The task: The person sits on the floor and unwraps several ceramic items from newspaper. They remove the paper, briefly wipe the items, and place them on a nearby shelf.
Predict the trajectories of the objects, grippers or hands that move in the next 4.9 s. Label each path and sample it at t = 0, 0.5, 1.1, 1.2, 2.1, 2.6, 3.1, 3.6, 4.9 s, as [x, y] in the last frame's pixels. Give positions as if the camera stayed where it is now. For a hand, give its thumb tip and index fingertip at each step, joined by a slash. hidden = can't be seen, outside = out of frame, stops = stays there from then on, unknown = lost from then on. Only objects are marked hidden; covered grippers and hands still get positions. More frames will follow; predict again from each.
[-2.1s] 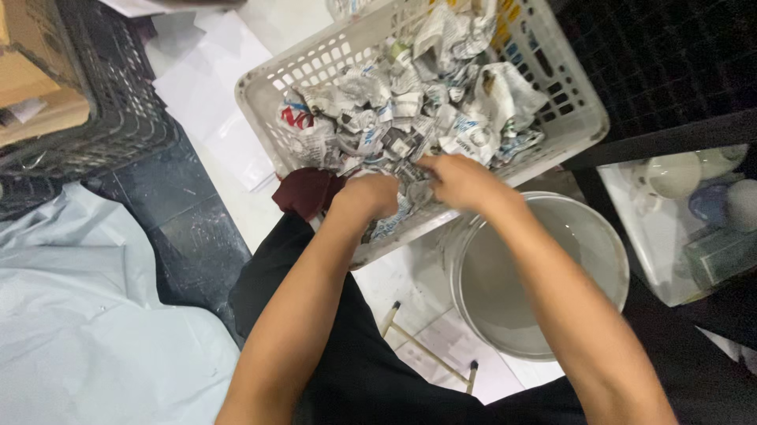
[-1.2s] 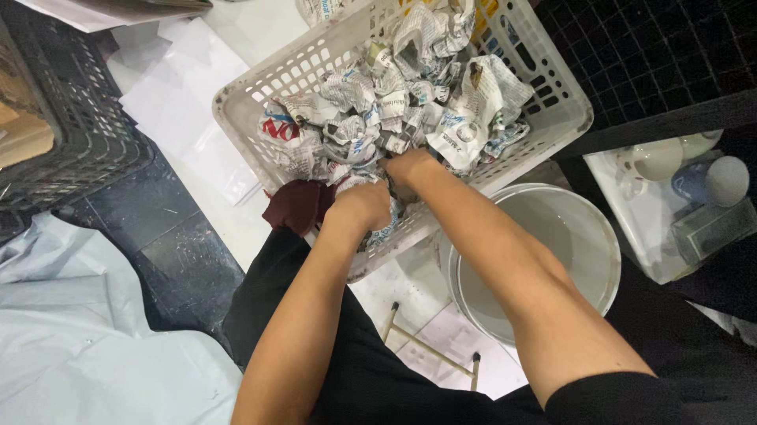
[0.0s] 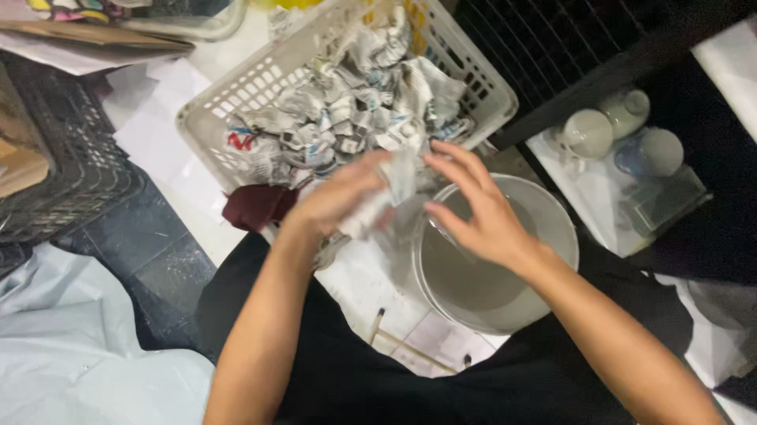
small newspaper piece with light blue panel: [384, 192] [442, 233] [459, 197] [463, 201] [469, 184] [472, 180] [483, 172] [486, 166] [470, 130]
left hand: [380, 184]/[392, 158] [452, 218]/[468, 204] [449, 194]/[454, 184] [447, 186]/[458, 192] [450, 181]/[439, 145] [447, 169]/[454, 157] [430, 153]/[452, 159] [445, 166]/[446, 158] [428, 156]/[415, 138]
right hand: [428, 208]/[426, 156] [459, 241]/[455, 220] [462, 230]/[463, 174] [457, 227]/[457, 173] [492, 170]/[477, 168] [506, 162]/[483, 164] [532, 149]/[505, 147] [552, 144]/[523, 143] [506, 169]/[499, 139]

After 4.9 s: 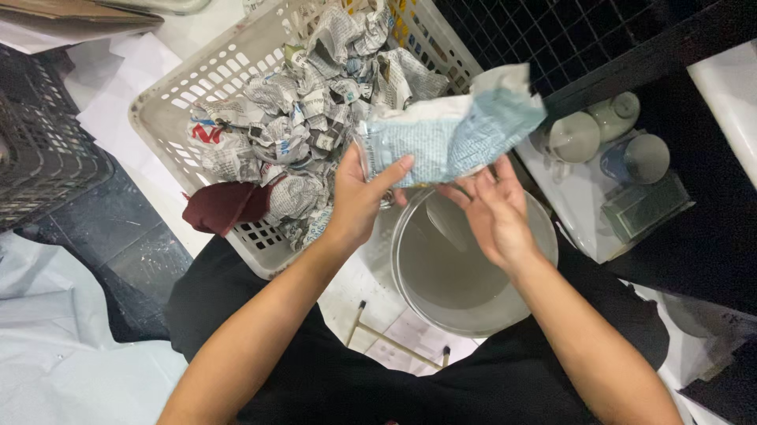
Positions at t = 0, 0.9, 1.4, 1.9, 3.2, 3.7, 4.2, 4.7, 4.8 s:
small clear glass: [365, 153] [398, 180] [388, 168] [389, 167] [384, 202] [409, 185] [399, 170] [402, 174] [404, 173]
small newspaper piece with light blue panel: [450, 135] [454, 142] [447, 156] [453, 189] [455, 201] [435, 232] [448, 180] [445, 187] [450, 188]
left hand: [405, 160]/[393, 141] [432, 201]/[434, 168] [418, 179]/[414, 161] [424, 176]/[421, 160] [413, 163]/[429, 173] [423, 219]/[436, 192] [423, 202]/[420, 175] [422, 202]/[423, 172] [427, 199]/[412, 185]
right hand: [485, 176]/[480, 144] [479, 169]/[509, 123] [462, 185]/[455, 145] [453, 205]/[462, 180] [464, 206]/[451, 198] [458, 223]/[445, 205] [450, 206]/[452, 158] [453, 204]/[453, 176] [451, 202]/[452, 181]

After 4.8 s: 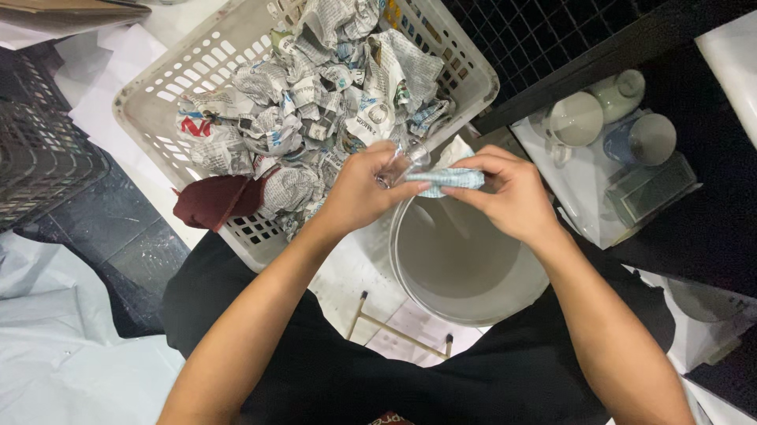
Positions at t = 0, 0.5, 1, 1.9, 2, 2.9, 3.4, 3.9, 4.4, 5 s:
small clear glass: [397, 164] [393, 163] [404, 172] [372, 142] [380, 169] [507, 238] outside outside hidden hidden
small newspaper piece with light blue panel: [446, 178] [446, 180] [449, 195] [454, 92] [453, 77] hidden hidden hidden hidden hidden
left hand: [422, 189]/[406, 175] [422, 188]/[415, 177] [425, 191]/[422, 182] [388, 132]/[399, 132] [378, 124]/[406, 132] [494, 267]/[509, 209] [492, 278]/[503, 250] [482, 283]/[491, 258] [472, 231]/[481, 215] [293, 158]/[288, 155]
right hand: [447, 192]/[448, 171] [465, 176]/[465, 154] [457, 187]/[456, 169] [452, 105]/[452, 94] [460, 97]/[457, 91] [506, 256]/[526, 230] outside outside outside [321, 204]/[324, 182]

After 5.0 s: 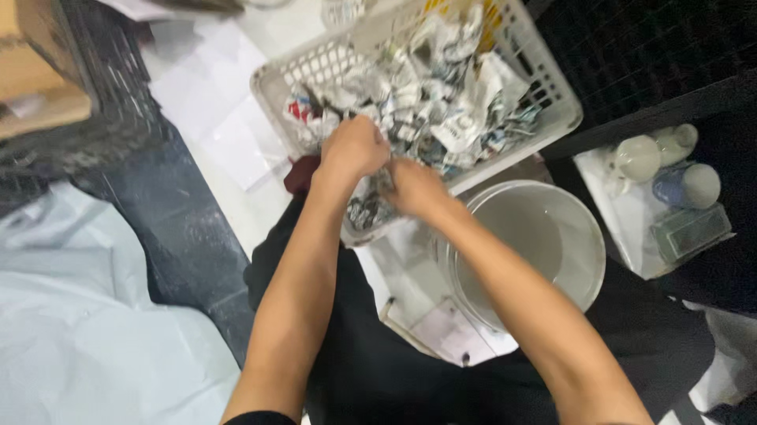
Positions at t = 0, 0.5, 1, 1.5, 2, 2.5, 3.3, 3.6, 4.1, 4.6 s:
large newspaper sheet with blue headlines: hidden hidden hidden [378, 174] [437, 125] [455, 116] [532, 221] [571, 262] [549, 260] [531, 247]
left hand: [380, 145]/[372, 142] [383, 134]/[376, 133] [396, 135]/[382, 122] [403, 130]/[385, 112] [398, 94]/[371, 95] [458, 136]/[428, 88] [548, 252]/[535, 183] [542, 269]/[549, 214] [513, 279]/[515, 239] [465, 192]/[471, 205]
right hand: [386, 194]/[391, 174] [360, 189]/[351, 166] [366, 204]/[356, 171] [377, 196]/[377, 149] [436, 141]/[439, 114] [462, 140]/[450, 117] [495, 269]/[572, 186] [565, 289]/[585, 214] [575, 272]/[555, 231] [558, 260]/[565, 225]

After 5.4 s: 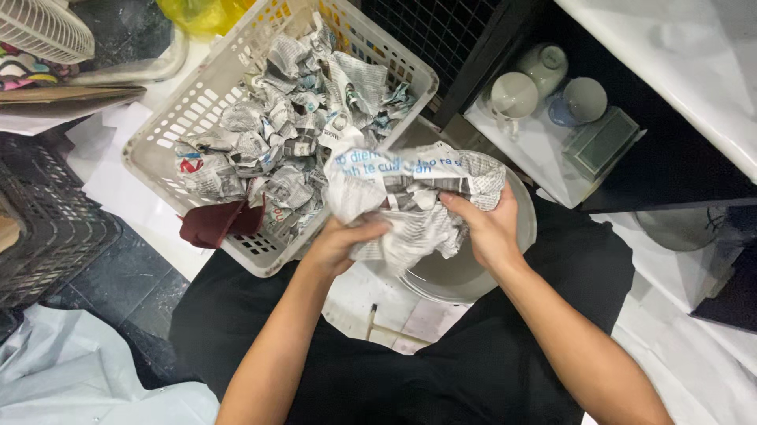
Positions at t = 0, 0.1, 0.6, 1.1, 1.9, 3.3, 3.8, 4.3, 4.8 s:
striped ceramic cup: hidden hidden hidden hidden [384, 207] [352, 206] [364, 198] [368, 200] [362, 196]
large newspaper sheet with blue headlines: [414, 198] [415, 191] [368, 214] [353, 227] [466, 151] [412, 165] [441, 165] [457, 155] [461, 154]
left hand: [378, 223]/[381, 186] [334, 202]/[370, 185] [369, 208]/[372, 187] [372, 217]/[368, 185] [395, 225]/[370, 161] [339, 240]/[366, 186] [338, 209]/[363, 174] [339, 203]/[366, 176] [338, 195]/[364, 174]
right hand: [445, 197]/[461, 168] [446, 195]/[462, 167] [410, 224]/[433, 177] [410, 215]/[427, 161] [535, 145]/[520, 130] [498, 173]/[479, 160] [481, 175]/[487, 153] [494, 177]/[500, 147] [501, 168]/[509, 139]

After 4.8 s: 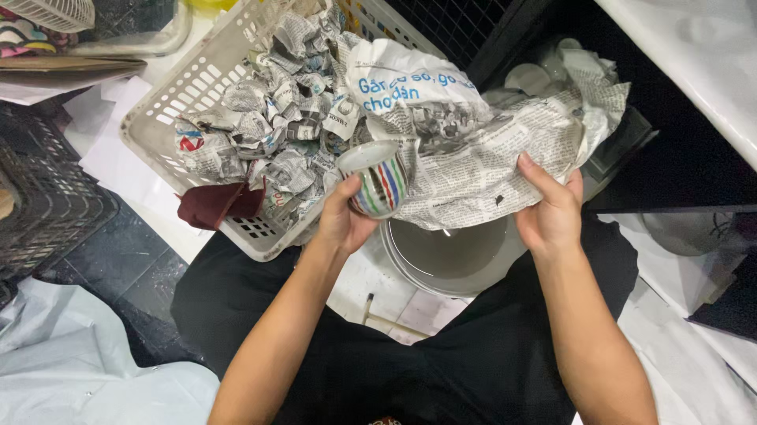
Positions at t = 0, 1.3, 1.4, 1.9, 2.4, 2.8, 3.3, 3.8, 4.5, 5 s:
striped ceramic cup: [375, 181] [349, 226] [363, 231] [357, 205] [341, 190] [399, 252] [390, 222] [384, 208] [373, 226] [381, 235]
large newspaper sheet with blue headlines: [483, 142] [487, 160] [487, 160] [465, 144] [452, 147] [465, 200] [456, 233] [428, 166] [443, 204] [443, 217]
left hand: [351, 177]/[378, 158] [312, 242]/[388, 198] [332, 254]/[397, 210] [356, 235]/[380, 169] [358, 219]/[355, 166] [395, 298]/[431, 230] [381, 260]/[418, 200] [382, 244]/[407, 175] [343, 254]/[410, 184] [351, 265]/[411, 196]
right hand: [525, 158]/[535, 128] [548, 232]/[542, 205] [538, 232]/[534, 211] [547, 167]/[561, 155] [522, 201]/[532, 191] [490, 204]/[492, 189] [515, 174]/[502, 139] [457, 192]/[483, 126] [470, 188]/[419, 206] [450, 191]/[438, 171]

